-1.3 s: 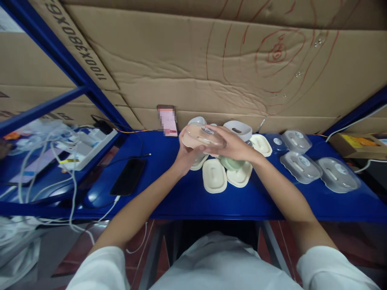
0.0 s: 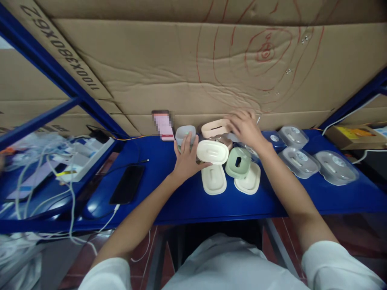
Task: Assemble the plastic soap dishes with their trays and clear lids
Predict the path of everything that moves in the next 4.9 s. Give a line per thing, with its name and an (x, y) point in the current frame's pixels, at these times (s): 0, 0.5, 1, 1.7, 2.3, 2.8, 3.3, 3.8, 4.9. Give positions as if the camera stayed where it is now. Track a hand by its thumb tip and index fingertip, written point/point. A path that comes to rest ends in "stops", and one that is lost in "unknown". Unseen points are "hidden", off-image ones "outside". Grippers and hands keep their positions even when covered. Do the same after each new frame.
peach soap dish insert: (216, 127) (209, 132) stops
gray soap dish insert: (300, 162) (288, 161) (249, 150) (188, 134) (214, 122) (244, 124) stops
gray soap dish insert: (336, 168) (336, 168) (336, 168) (336, 168) (336, 168) (287, 159) (245, 151) (204, 144) (215, 124)
cream soap tray: (212, 151) (212, 158) (202, 168) (198, 172) stops
clear lid with sticker: (301, 160) (289, 159) (258, 147) (216, 132) (233, 135) (244, 137) stops
clear lid with sticker: (337, 165) (337, 165) (337, 165) (337, 165) (337, 165) (282, 147) (244, 134) (214, 124) hidden
left hand: (212, 163)/(200, 137) (212, 168)/(217, 151) (216, 170)/(199, 134) (191, 143)/(174, 125) (189, 139)/(180, 128) (194, 144)/(189, 131) (216, 168)/(205, 136) (203, 151)/(190, 132) (212, 163)/(211, 152)
right hand: (228, 124)/(222, 119) (285, 158)/(294, 145) unknown

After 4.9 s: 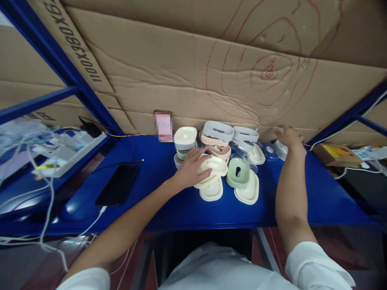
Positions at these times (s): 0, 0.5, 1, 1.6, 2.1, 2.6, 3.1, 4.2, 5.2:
green soap dish insert: (238, 172) (238, 172) (238, 172) (238, 172) (238, 172) (238, 172) (238, 172) (265, 192) (259, 192)
gray soap dish insert: hidden hidden (200, 143) (193, 138) (199, 133) (220, 119) (223, 121) stops
cream soap tray: (213, 166) (214, 166) (231, 187) stops
cream soap tray: hidden hidden hidden hidden (196, 146) (187, 133) (185, 143) (170, 175) (168, 187)
clear lid with sticker: hidden hidden (200, 140) (217, 125) (220, 128) stops
left hand: (211, 169)/(210, 158) (209, 165)/(211, 155) (202, 157)/(189, 131) (190, 143)/(177, 131) (192, 146)/(182, 132) (188, 135)/(175, 123) (183, 140)/(170, 125) (166, 190)/(162, 185) (241, 232)/(251, 227)

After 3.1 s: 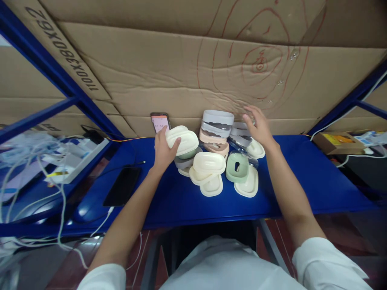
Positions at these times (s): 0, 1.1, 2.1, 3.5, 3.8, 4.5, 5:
green soap dish insert: (237, 167) (262, 184) (257, 185) (221, 212) (216, 213) (218, 214) (281, 182)
cream soap tray: (247, 184) (247, 184) (246, 189) (222, 226) hidden hidden hidden
cream soap tray: (182, 142) (170, 174) (168, 186) (168, 186) (168, 186) (168, 186) (171, 191)
clear lid with sticker: hidden (248, 161) (248, 161) (248, 203) (218, 210) (219, 211) (282, 180)
left hand: (180, 140)/(166, 126) (167, 189)/(163, 184) (241, 223)/(250, 218) (215, 228)/(218, 217) (213, 228)/(206, 208) (209, 229)/(208, 211) (171, 207)/(170, 199)
right hand: (244, 116)/(240, 107) (267, 205)/(267, 197) (250, 203)/(254, 190) (253, 216)/(251, 198) (232, 227)/(225, 211) (231, 229)/(224, 216) (286, 198)/(291, 183)

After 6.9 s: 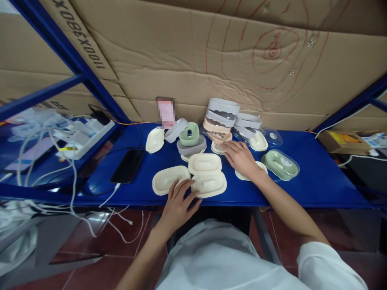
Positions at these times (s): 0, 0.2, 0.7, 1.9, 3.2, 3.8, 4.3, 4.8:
second peach soap dish insert: (220, 139) (217, 138) (223, 145) (246, 178) (236, 185) (229, 181) stops
cream soap tray: (209, 184) (209, 184) (214, 188) (189, 180) stops
clear lid with sticker: (273, 138) (273, 138) (273, 138) hidden hidden hidden (230, 178) (229, 178)
left hand: (197, 197)/(199, 193) (199, 197)/(198, 194) (206, 199)/(201, 195) (240, 197)/(244, 187) (224, 196)/(229, 195) (221, 195)/(224, 192) (224, 194)/(227, 176) (223, 193)/(228, 184)
right hand: (226, 155)/(219, 148) (219, 146)/(219, 139) (235, 147)/(233, 145) (257, 195)/(254, 183) (264, 133)/(277, 130) unknown

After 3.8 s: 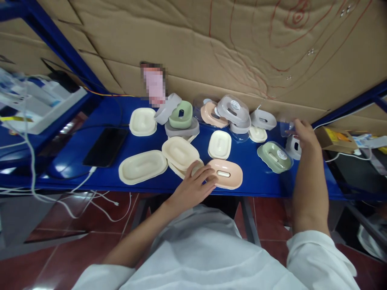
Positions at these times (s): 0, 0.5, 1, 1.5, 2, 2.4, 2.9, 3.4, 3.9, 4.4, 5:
second peach soap dish insert: (224, 173) (225, 172) (224, 171) (226, 173) (223, 172) (226, 173) (273, 175) (311, 176) stops
gray soap dish insert: (182, 130) (182, 130) (182, 130) (182, 130) (182, 130) (182, 130) (182, 130) (182, 130) (182, 130) (191, 139) (211, 171)
cream soap tray: (180, 169) (180, 169) (180, 169) (180, 169) (180, 169) (180, 169) (194, 172) (198, 168) (203, 163) (206, 168) hidden
cream soap tray: (181, 152) (181, 152) (181, 152) (181, 152) (181, 152) (181, 152) (181, 152) (203, 157) (231, 162) (240, 160) (240, 160)
clear lid with sticker: hidden (226, 170) (225, 170) (227, 172) (224, 172) (227, 173) (275, 174) (313, 175) stops
left hand: (213, 185)/(217, 182) (217, 185)/(223, 167) (216, 184)/(222, 175) (215, 185)/(220, 177) (215, 185)/(216, 175) (214, 186)/(219, 177) (191, 185)/(196, 179) (200, 188)/(209, 181) (188, 161)/(194, 148) (186, 144)/(191, 139) (204, 184)/(211, 180)

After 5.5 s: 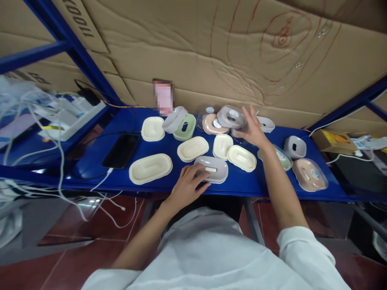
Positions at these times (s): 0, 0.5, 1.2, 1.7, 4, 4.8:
gray soap dish insert: (295, 147) (295, 147) (295, 147) (295, 147) (259, 150) (207, 162)
gray soap dish insert: (211, 169) (210, 169) (208, 168) (209, 169) (279, 133) (279, 133)
cream soap tray: (242, 158) (242, 158) (242, 158) (242, 158) (242, 158) (224, 173)
clear lid with sticker: (232, 116) (226, 147) (208, 166) (210, 167) (280, 131) (280, 131)
left hand: (208, 182)/(210, 175) (205, 181)/(206, 164) (205, 180)/(207, 166) (204, 180)/(207, 168) (200, 171)/(200, 157) (198, 178)/(202, 170)
right hand: (233, 134)/(241, 110) (229, 157)/(235, 136) (216, 183)/(217, 166) (219, 183)/(218, 166) (270, 165)/(267, 158) (229, 184)/(225, 175)

